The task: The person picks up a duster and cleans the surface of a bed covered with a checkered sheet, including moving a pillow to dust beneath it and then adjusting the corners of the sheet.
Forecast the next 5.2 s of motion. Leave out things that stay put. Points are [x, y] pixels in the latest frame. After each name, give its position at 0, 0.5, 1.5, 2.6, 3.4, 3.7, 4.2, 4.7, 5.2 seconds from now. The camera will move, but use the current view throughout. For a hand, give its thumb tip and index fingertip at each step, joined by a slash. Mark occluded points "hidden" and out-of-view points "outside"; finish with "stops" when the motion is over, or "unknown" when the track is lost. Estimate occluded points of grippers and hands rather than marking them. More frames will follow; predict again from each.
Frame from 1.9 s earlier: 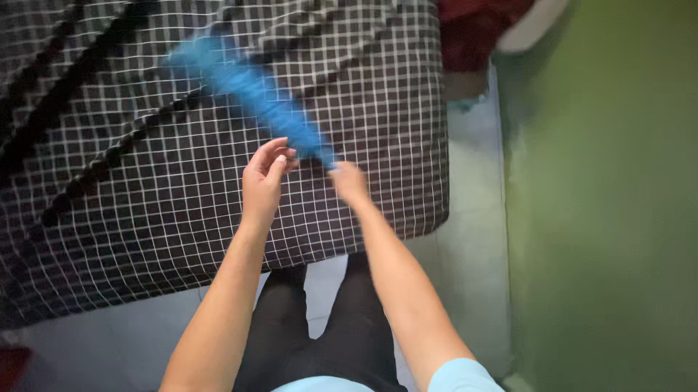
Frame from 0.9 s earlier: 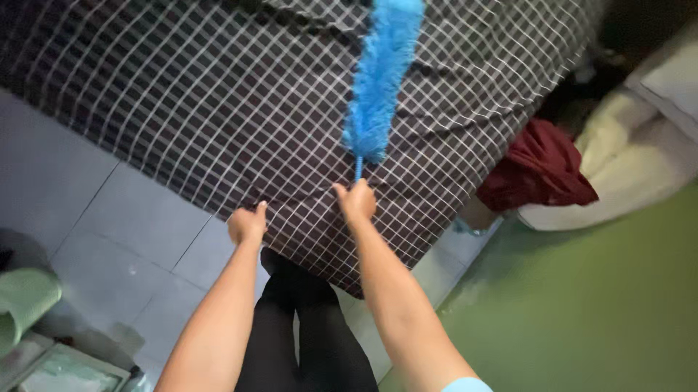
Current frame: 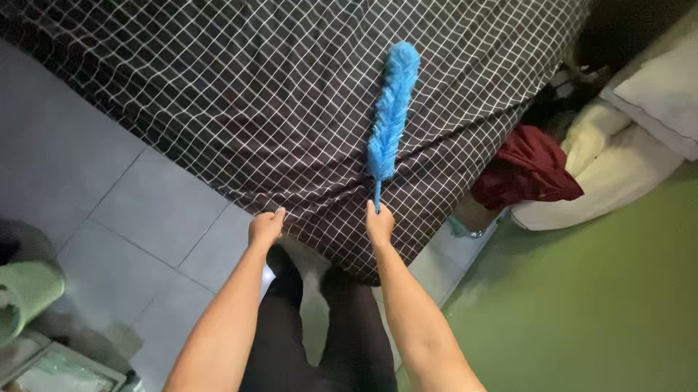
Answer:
blue fluffy duster: [392, 118] [460, 67] [338, 104] [424, 88] [382, 138] stops
black checkered bed sheet: [305, 103] [338, 114] [397, 106] [410, 124] [385, 144] [393, 149] [403, 140] [400, 128] [428, 115]
left hand: [283, 210]/[280, 228] [335, 228]/[332, 246] [370, 255]/[359, 273] [358, 234]/[365, 234] [442, 203]/[442, 218] [437, 210]/[444, 214] [421, 204]/[418, 210] [432, 195]/[425, 206] [354, 262]/[348, 269]
right hand: [370, 202]/[370, 213] [416, 145]/[413, 143] [397, 155]/[389, 158] [421, 164]/[414, 157] [480, 138]/[478, 145] [490, 153]/[489, 159] [488, 143]/[484, 146] [500, 146]/[495, 157] [432, 206]/[434, 205]

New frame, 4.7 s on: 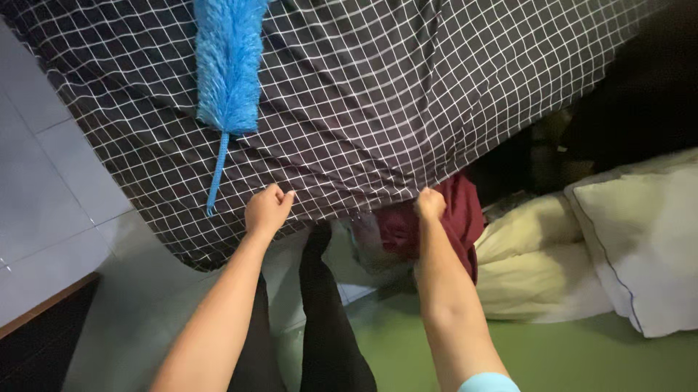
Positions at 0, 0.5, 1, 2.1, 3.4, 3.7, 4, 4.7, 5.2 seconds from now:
blue fluffy duster: [229, 71] [229, 71] [235, 65] [178, 78] [151, 47] [286, 1] [105, 115] outside outside
black checkered bed sheet: [316, 103] [335, 97] [346, 86] [323, 72] [373, 31] stops
left hand: [294, 192]/[281, 201] [164, 219]/[159, 225] [190, 233]/[201, 236] [196, 224]/[208, 218] [185, 206]/[193, 203] [159, 210]/[168, 204] [106, 222]/[119, 214] outside outside
right hand: [427, 188]/[419, 197] [282, 203]/[290, 204] [233, 177]/[244, 176] [220, 179]/[225, 175] [253, 148]/[252, 151] [292, 115]/[288, 124] [246, 166]/[251, 173] [99, 204]/[105, 208] [237, 82]/[233, 77]

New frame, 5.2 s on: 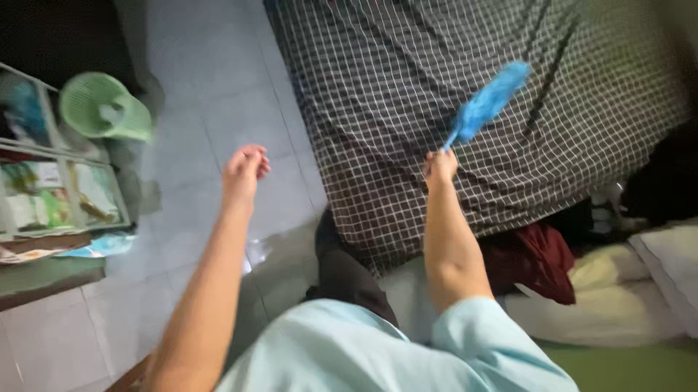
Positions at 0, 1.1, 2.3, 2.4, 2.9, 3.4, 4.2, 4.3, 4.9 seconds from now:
blue fluffy duster: [487, 105] [345, 13] outside outside outside outside outside outside outside
left hand: [256, 153]/[264, 153] [267, 45]/[273, 48] outside outside outside outside outside outside outside
right hand: [441, 148]/[438, 145] [376, 94]/[366, 81] [412, 19]/[414, 10] [441, 35]/[442, 33] [335, 18]/[330, 18] outside outside outside outside

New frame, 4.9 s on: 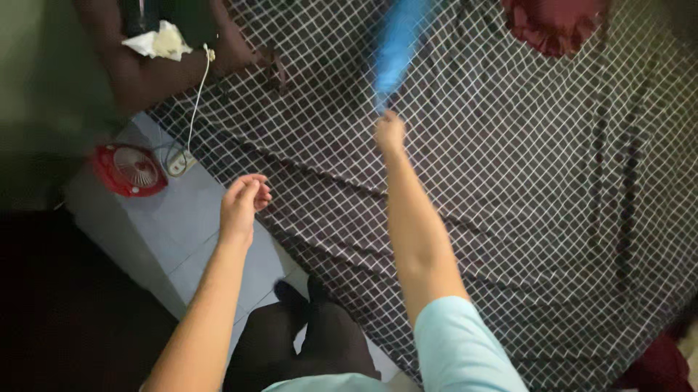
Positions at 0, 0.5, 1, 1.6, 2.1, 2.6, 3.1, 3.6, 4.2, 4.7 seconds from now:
blue fluffy duster: [398, 46] [470, 73] outside [423, 40] outside outside [387, 1] outside outside outside
left hand: [255, 182]/[264, 179] [258, 134]/[267, 135] [199, 72]/[210, 74] [199, 47]/[209, 49] [208, 34]/[218, 37] [218, 32]/[228, 37] [201, 27]/[212, 31] [184, 19]/[195, 23] [179, 16]/[190, 19] [162, 21]/[170, 21]
right hand: [379, 120]/[378, 113] [398, 137]/[405, 131] [293, 62]/[295, 55] [361, 86]/[358, 84] [354, 65]/[355, 60] outside [325, 58]/[325, 55] [346, 49]/[352, 44] [323, 60]/[334, 56] [280, 64]/[290, 52]

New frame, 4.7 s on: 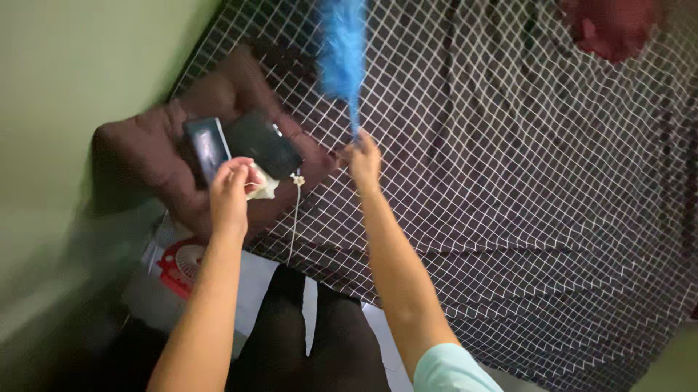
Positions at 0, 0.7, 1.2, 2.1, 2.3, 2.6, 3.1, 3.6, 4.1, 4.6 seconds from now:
blue fluffy duster: [344, 49] [416, 85] [416, 85] [416, 85] [416, 85] [416, 85] [416, 85] [387, 79] [410, 81] [240, 149]
brown square cushion with phones and tissue: [218, 147] [219, 156] [226, 151] [410, 182] [437, 196] [438, 209] [444, 210] stops
left hand: [244, 168]/[250, 162] [192, 190]/[175, 193] [189, 185]/[154, 182] [374, 174]/[361, 149] [408, 184]/[400, 159] [409, 192]/[403, 170] [361, 168]/[362, 150] [265, 165]/[267, 153] [229, 164]/[232, 150] [212, 181]/[215, 166]
right hand: [349, 148]/[354, 130] [292, 136]/[300, 119] [316, 145]/[317, 127] [450, 229]/[460, 219] [465, 249]/[478, 243] [460, 258]/[470, 255] [409, 184]/[413, 170] [359, 166]/[365, 141] [368, 191]/[378, 177] [332, 216]/[327, 201]

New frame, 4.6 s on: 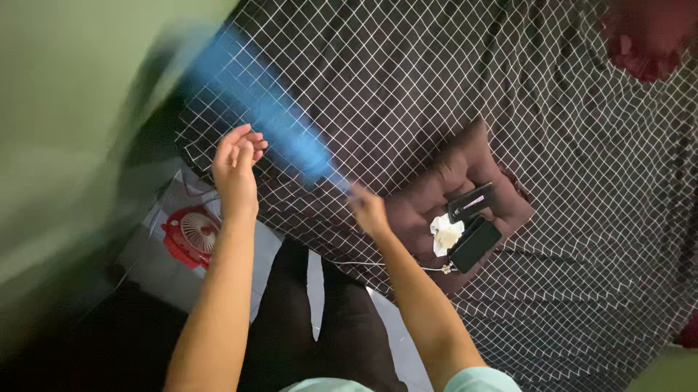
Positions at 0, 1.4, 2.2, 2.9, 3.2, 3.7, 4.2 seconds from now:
blue fluffy duster: [270, 118] [266, 119] [452, 105] [508, 68] outside outside [368, 12]
left hand: [247, 143]/[250, 128] [259, 142]/[261, 128] [309, 128]/[315, 116] [286, 115]/[292, 103] [296, 112]/[301, 98] [304, 101]/[309, 88] [291, 126]/[295, 113]
right hand: [350, 197]/[347, 183] [337, 196]/[336, 197] [391, 169]/[384, 171] [424, 122]/[421, 120] [393, 82]/[391, 73] [369, 88]/[366, 82] [377, 119]/[375, 107]

